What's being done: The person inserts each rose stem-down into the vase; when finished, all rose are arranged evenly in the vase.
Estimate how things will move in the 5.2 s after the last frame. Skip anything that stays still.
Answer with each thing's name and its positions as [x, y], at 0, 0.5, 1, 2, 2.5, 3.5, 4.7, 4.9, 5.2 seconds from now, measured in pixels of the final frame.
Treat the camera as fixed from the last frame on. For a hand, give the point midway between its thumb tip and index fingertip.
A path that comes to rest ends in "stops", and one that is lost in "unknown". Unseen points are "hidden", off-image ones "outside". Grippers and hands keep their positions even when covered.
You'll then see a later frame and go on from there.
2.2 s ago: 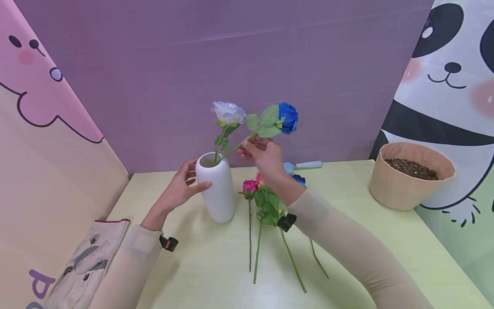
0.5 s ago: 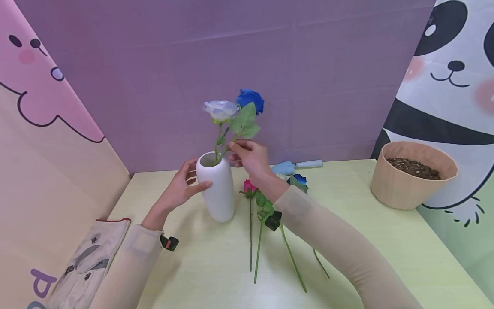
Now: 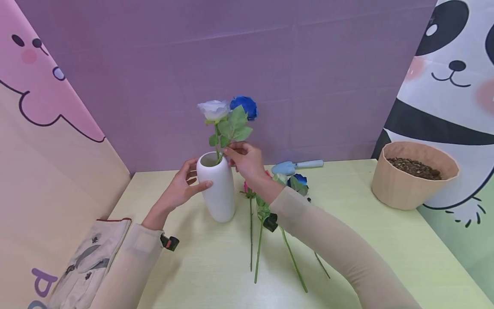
bright blue rose: [244, 108] [227, 107] [235, 112] [247, 123] [239, 119] stops
right hand: [236, 148] [232, 152] [232, 153] [235, 153] [247, 157] [273, 169] [298, 178] [302, 183] [308, 192]

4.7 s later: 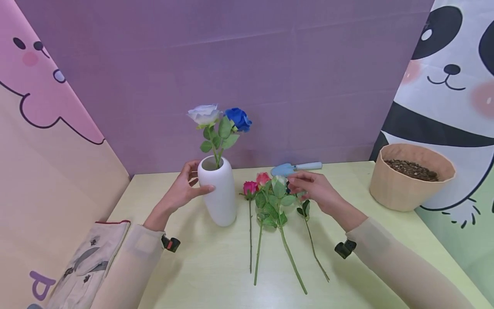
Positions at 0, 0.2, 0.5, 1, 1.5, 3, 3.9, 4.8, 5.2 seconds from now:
dark blue rose: [297, 183] [297, 183] [297, 183] [297, 183] [297, 183] [298, 182] [300, 174] [300, 151] [300, 143]
right hand: [297, 179] [301, 185] [307, 193] [315, 207] [316, 216] [310, 217] [307, 207] [302, 188] [298, 182]

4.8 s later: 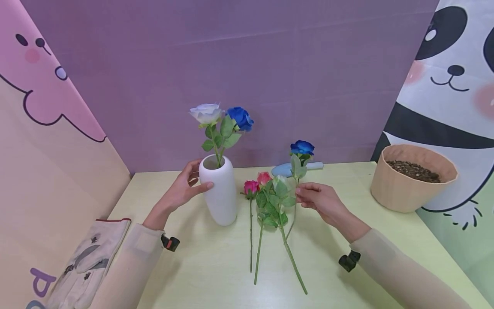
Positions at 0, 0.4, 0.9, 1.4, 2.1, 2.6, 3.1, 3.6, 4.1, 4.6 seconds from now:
dark blue rose: [302, 151] [302, 143] [321, 130] [314, 115] [316, 103] [315, 100] [298, 101] [282, 103] [272, 99] [263, 102]
right hand: [304, 188] [300, 182] [297, 166] [288, 154] [284, 138] [280, 133] [266, 138] [254, 142] [247, 145] [242, 147]

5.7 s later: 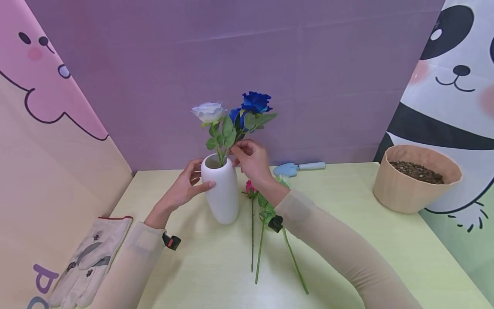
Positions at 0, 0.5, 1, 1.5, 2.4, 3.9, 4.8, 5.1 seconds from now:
dark blue rose: [255, 104] [241, 112] [239, 122] [233, 134] stops
pale green-white rose: [284, 230] [284, 230] [284, 230] [284, 230] [284, 230] [284, 230] [284, 230] [286, 217]
right hand: [242, 148] [237, 156] [241, 159] [254, 169] [277, 186] [294, 209] [294, 219] [293, 221]

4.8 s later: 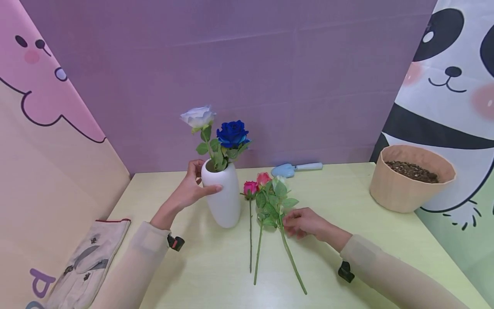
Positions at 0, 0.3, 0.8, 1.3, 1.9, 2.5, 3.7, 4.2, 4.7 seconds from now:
pale green-white rose: [279, 213] [279, 213] [278, 213] [278, 213] [277, 212] [278, 210] [295, 179] [296, 164] [299, 147]
right hand: [291, 220] [290, 221] [290, 224] [289, 223] [287, 221] [288, 217] [297, 189] [300, 171] [300, 153]

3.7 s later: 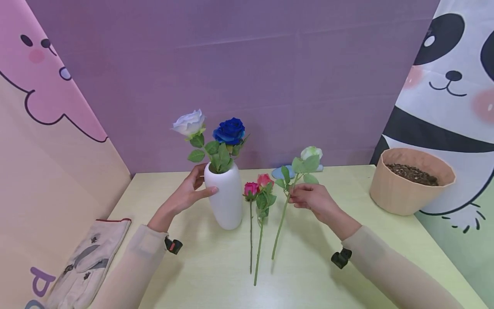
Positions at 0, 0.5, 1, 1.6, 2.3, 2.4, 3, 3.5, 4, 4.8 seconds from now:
pale green-white rose: [296, 180] [297, 166] [300, 149] [298, 136] [298, 127] [298, 125] [284, 125] [269, 127] [263, 126] [249, 120]
right hand: [298, 191] [301, 173] [301, 155] [298, 141] [299, 131] [299, 130] [279, 134] [261, 142] [255, 142] [246, 148]

